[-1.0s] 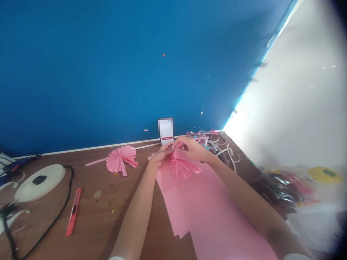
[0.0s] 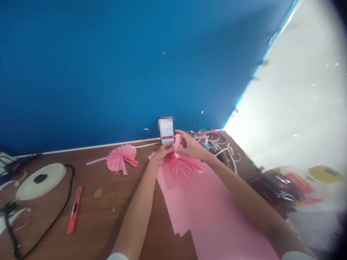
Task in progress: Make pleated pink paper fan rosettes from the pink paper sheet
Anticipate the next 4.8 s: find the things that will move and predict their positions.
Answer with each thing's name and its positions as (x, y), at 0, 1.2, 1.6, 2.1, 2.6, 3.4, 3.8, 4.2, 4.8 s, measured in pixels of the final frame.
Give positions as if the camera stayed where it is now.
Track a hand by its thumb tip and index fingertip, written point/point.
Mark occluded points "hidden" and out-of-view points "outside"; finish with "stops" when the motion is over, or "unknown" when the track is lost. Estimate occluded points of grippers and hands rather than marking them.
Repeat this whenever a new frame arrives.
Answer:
left hand: (176, 149)/(178, 143) (173, 145)/(172, 141) (172, 145)/(171, 142) (170, 150)/(168, 148) (170, 151)/(167, 150) (175, 155)/(181, 155) stops
right hand: (177, 150)/(175, 133) (180, 150)/(180, 152) (184, 152)/(186, 154) (184, 152)/(187, 155) (186, 152)/(186, 157) (187, 151)/(185, 153) (186, 151)/(185, 153) (185, 150)/(184, 152) (185, 153)/(184, 155)

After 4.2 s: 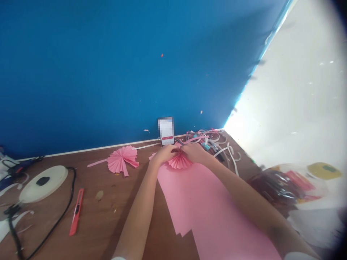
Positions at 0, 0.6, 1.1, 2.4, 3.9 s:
pleated pink paper fan: (179, 159) (178, 161) (178, 158) (178, 158) (173, 168)
left hand: (178, 153)/(181, 154) (175, 154)/(178, 156) (177, 152)/(180, 153) (177, 151)/(180, 150) (179, 160)/(171, 162)
right hand: (185, 151)/(184, 152) (185, 153)/(185, 155) (187, 151)/(184, 149) (182, 150)/(185, 152) (188, 148)/(192, 150)

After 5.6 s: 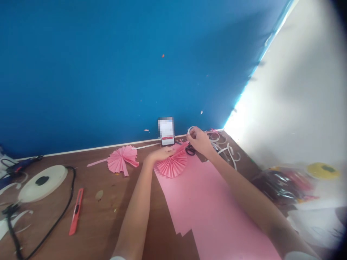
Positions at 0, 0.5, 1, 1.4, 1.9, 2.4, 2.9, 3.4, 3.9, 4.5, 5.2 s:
pleated pink paper fan: (171, 164) (172, 168) (172, 171) stops
thin roll of white tape: (192, 134) (192, 136) (182, 139) (181, 140) (185, 141) (183, 144) (183, 144) (183, 147) (190, 143) (193, 139) (193, 140)
left hand: (177, 152)/(172, 157) (174, 157)/(178, 157) (175, 149)/(178, 147) (178, 151)/(183, 144) (176, 139)/(178, 137) (178, 139)/(178, 142) (171, 137)/(172, 142) (171, 138)/(171, 144) (176, 150)/(178, 150) (172, 164)/(174, 162) (173, 161)/(174, 160)
right hand: (189, 135)/(190, 136) (190, 132)/(189, 134) (186, 132)/(182, 134) (187, 132)/(184, 131) (186, 136)/(184, 131) (182, 143)/(177, 135) (181, 141)/(178, 140) (182, 139)/(180, 140) (187, 139)/(186, 140) (190, 136)/(187, 136) (190, 136)/(187, 136)

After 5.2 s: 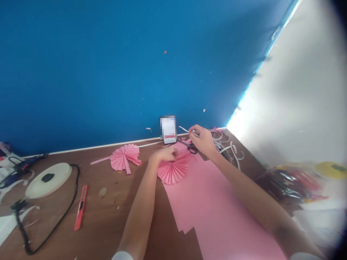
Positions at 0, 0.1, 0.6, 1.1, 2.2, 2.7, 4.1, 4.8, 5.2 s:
pleated pink paper fan: (173, 170) (172, 164) (172, 147) (175, 146) hidden (176, 148) (178, 147) (180, 151) (182, 151)
thin roll of white tape: (196, 138) (196, 137) (194, 139) (196, 138) (196, 137) (191, 140) (196, 147) stops
left hand: (175, 160)/(176, 159) (176, 154)/(175, 154) (171, 137)/(171, 135) (173, 137)/(174, 132) unknown
right hand: (193, 134)/(190, 134) (193, 134)/(190, 133) (189, 134)/(189, 131) (187, 137)/(191, 129) (192, 133)/(194, 128) (190, 130)/(191, 134) (188, 143)/(188, 146) (189, 144)/(188, 147) (191, 143)/(190, 148)

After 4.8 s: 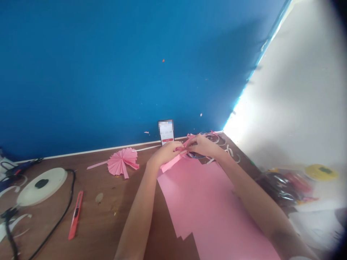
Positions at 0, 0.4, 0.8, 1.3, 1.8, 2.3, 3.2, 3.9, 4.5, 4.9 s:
pleated pink paper fan: (178, 155) (180, 155) (178, 141) (174, 147) (174, 151) (177, 150) stops
left hand: (181, 151)/(184, 155) (181, 150)/(185, 152) (175, 149)/(178, 142) (173, 150)/(181, 146) (175, 151)/(181, 147) (177, 152)/(181, 149) (175, 154)/(181, 152) stops

